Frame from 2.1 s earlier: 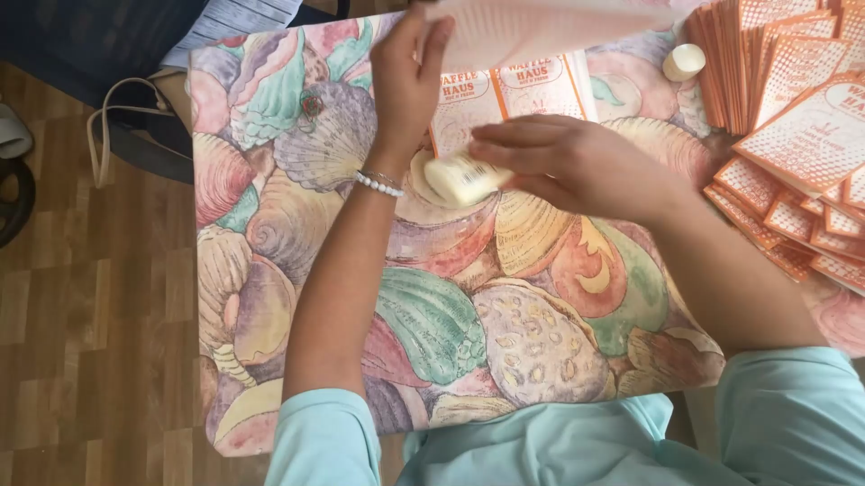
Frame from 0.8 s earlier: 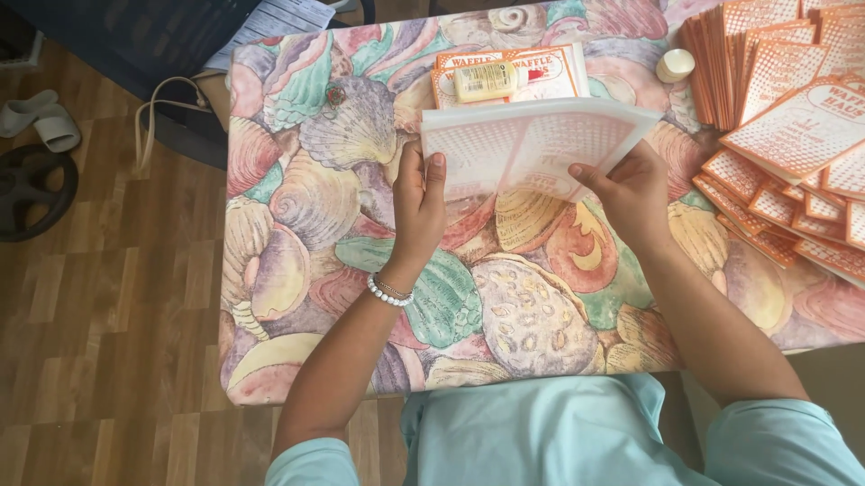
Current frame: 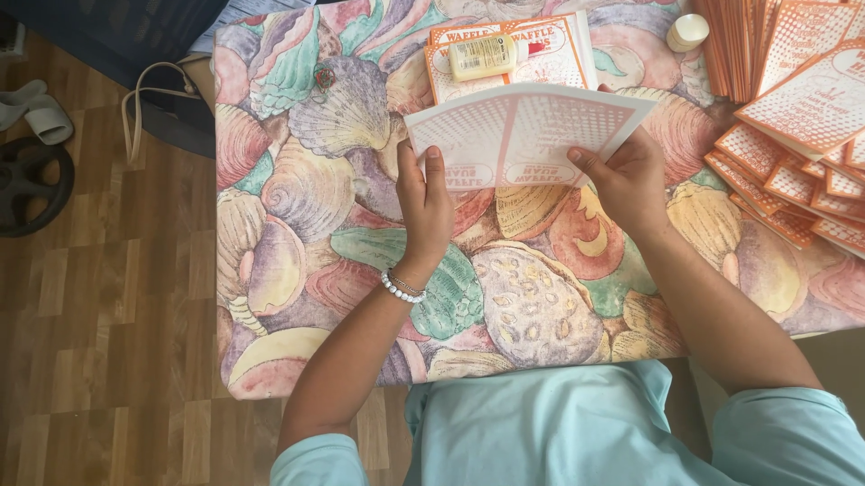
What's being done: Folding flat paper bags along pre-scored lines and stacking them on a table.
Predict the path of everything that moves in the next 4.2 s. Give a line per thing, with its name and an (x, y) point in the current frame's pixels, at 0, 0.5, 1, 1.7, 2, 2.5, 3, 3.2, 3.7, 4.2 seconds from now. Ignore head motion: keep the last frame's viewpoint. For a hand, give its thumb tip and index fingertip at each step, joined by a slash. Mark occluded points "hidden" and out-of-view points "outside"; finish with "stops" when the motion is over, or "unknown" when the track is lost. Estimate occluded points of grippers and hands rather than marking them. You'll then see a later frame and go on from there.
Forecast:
orange and white printed paper bag: (514, 138) (514, 141) (517, 144) (502, 143) (554, 210) (535, 256) (535, 254) (535, 251) (534, 251) (522, 189)
left hand: (433, 150)/(432, 129) (421, 151)/(435, 152) (431, 151)/(442, 152) (430, 156)/(437, 169) (456, 222)/(463, 223) (464, 197)/(472, 189) (462, 197)/(466, 196) (460, 196)/(466, 196) (459, 197)/(469, 189) (450, 172)/(460, 181)
right hand: (572, 151)/(596, 100) (576, 154)/(590, 137) (568, 159)/(581, 138) (496, 109)/(506, 88) (550, 148)/(553, 159) (521, 194)/(514, 191) (520, 191)/(517, 186) (536, 187)/(532, 187) (557, 186)/(537, 186) (579, 129)/(578, 136)

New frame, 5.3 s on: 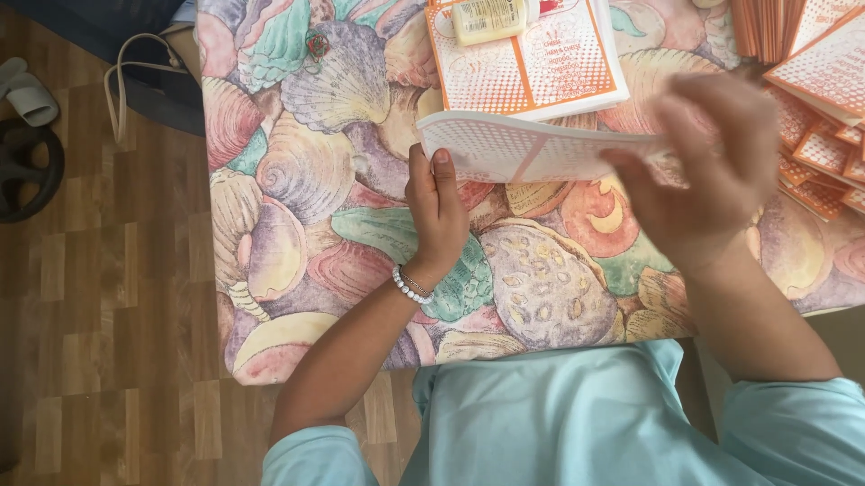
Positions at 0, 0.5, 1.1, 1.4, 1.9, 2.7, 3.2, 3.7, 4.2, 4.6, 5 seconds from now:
orange and white printed paper bag: (537, 149) (551, 185) (558, 240) (559, 239) (560, 235) (558, 238) (555, 236) (555, 236) (557, 238) stops
left hand: (440, 156)/(447, 173) (453, 189)/(451, 219) (473, 177)/(481, 165) (474, 182)/(482, 177) (473, 182)/(481, 177) (469, 187)/(476, 190) (474, 191)/(488, 189) (473, 188)/(489, 185) (479, 194)/(482, 191) (460, 200)/(463, 198) (490, 213)/(501, 178)
right hand: (607, 153)/(656, 108) (559, 122)/(567, 131) (542, 167)/(537, 160) (540, 169)/(533, 164) (542, 167)/(538, 161) (551, 174)/(547, 175) (538, 185)/(547, 182) (543, 185)/(531, 181) (547, 186)/(523, 181) (547, 186)/(523, 181) (548, 185)/(544, 181)

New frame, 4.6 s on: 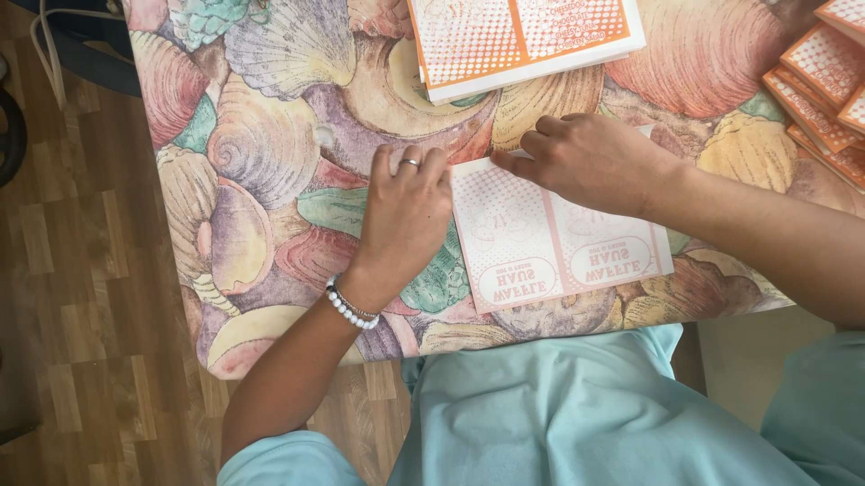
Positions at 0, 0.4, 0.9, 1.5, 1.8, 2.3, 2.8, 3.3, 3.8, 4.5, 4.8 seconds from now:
left hand: (441, 184)/(446, 179) (477, 197)/(488, 156) (477, 202)/(496, 154) (498, 191)/(518, 155) (499, 193)/(519, 152) (509, 183)/(548, 143) (509, 175)/(552, 142) (507, 181)/(549, 143) (474, 193)/(495, 158) (576, 188)/(556, 130) (564, 190)/(559, 149)
right hand: (543, 164)/(515, 158) (544, 163)/(540, 157) (566, 157)/(554, 150) (584, 151)/(575, 146) (579, 152)/(581, 147) (633, 144)/(607, 136) (628, 144)/(582, 136) (663, 119)/(628, 119) (619, 149)/(612, 146) (647, 137)/(645, 146) (685, 100)/(672, 77)

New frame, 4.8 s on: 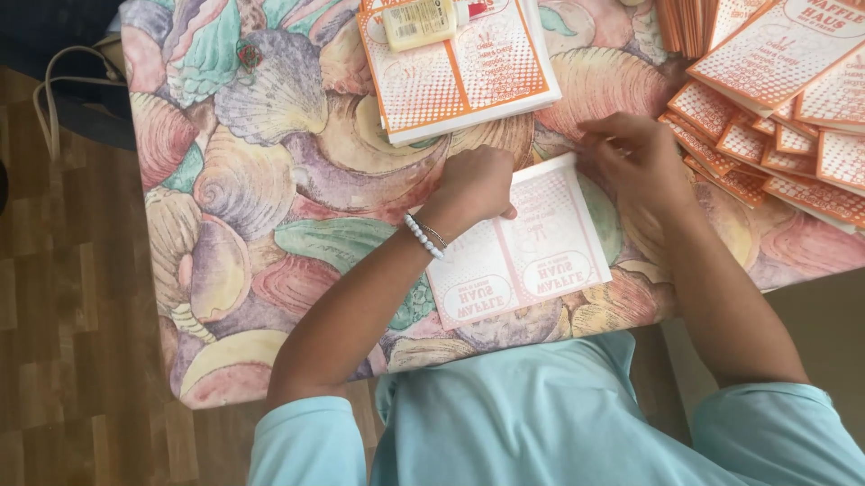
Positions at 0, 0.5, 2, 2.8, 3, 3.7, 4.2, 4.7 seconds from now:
orange and white printed paper bag: (508, 246) (485, 150) (476, 258) stops
left hand: (509, 217)/(502, 182) (425, 173)/(425, 177) (409, 226)/(403, 199) (411, 224)/(392, 174) (412, 224)/(401, 179) (411, 224)/(404, 189) (412, 226)/(403, 185) (417, 223)/(423, 171)
right hand: (593, 139)/(582, 122) (635, 97)/(611, 99) (416, 183)/(414, 174) (412, 182)/(413, 177) (420, 188)/(422, 188) (434, 198)/(440, 196) (429, 192)/(437, 195) (447, 197)/(446, 193)

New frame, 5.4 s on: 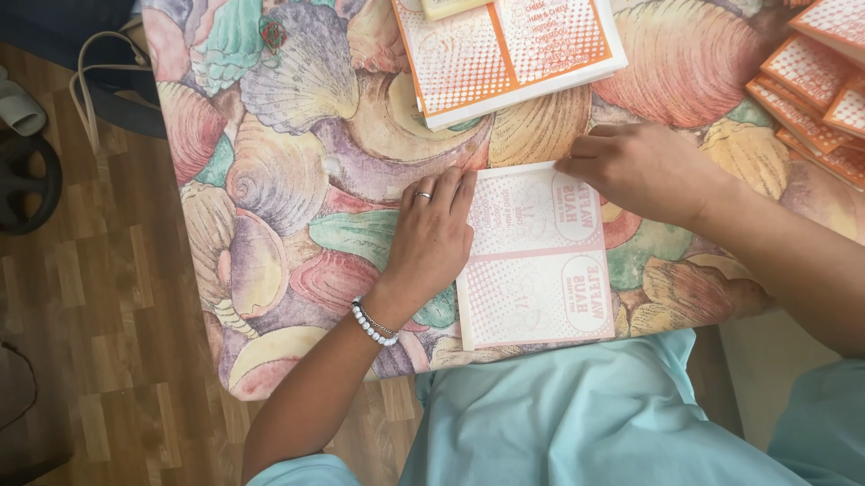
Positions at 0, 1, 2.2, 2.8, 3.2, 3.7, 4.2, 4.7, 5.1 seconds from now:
orange and white printed paper bag: (532, 254) (534, 253) (531, 255) (534, 259) (530, 255) (529, 253) (538, 212) (580, 141) (557, 194)
left hand: (462, 219)/(473, 172) (462, 212)/(487, 165) (481, 202)/(507, 166) (480, 204)/(499, 177) (455, 194)/(478, 179) (479, 198)/(479, 172) (487, 162)/(469, 152) (486, 162)/(488, 145) (468, 148)/(469, 138)
right hand: (596, 170)/(569, 170) (580, 175)/(523, 165) (572, 176)/(570, 174) (538, 189)/(528, 191) (594, 173)/(588, 173) (573, 175)/(573, 178) (587, 202)/(600, 78) (609, 128)/(636, 84) (612, 168)/(611, 146)

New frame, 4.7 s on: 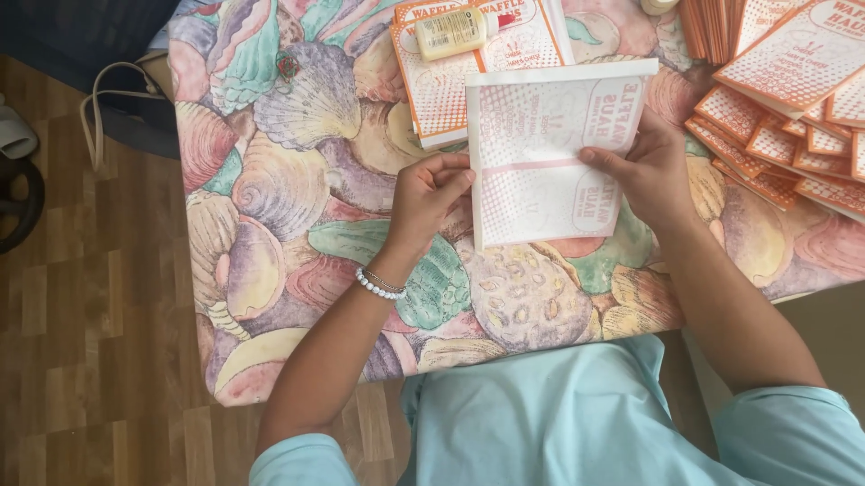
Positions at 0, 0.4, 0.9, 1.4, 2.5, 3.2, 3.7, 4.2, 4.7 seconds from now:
orange and white printed paper bag: (551, 159) (533, 203) (507, 187) (542, 151) (522, 161) (511, 163) (513, 155) (497, 164) (497, 166)
left hand: (473, 175)/(474, 161) (457, 162)/(458, 154) (457, 147)/(453, 136) (517, 144)/(484, 91) (493, 130)/(483, 113) (491, 132)/(481, 122) (487, 133)/(479, 128) (469, 115)/(459, 106) (477, 119)/(465, 111)
right hand: (575, 148)/(595, 115) (579, 183)/(577, 164) (604, 205)/(582, 106) (543, 143)/(563, 75) (520, 167)/(540, 143) (561, 141)/(569, 129) (560, 143)/(574, 146) (561, 156)/(575, 106) (571, 150)/(582, 140)

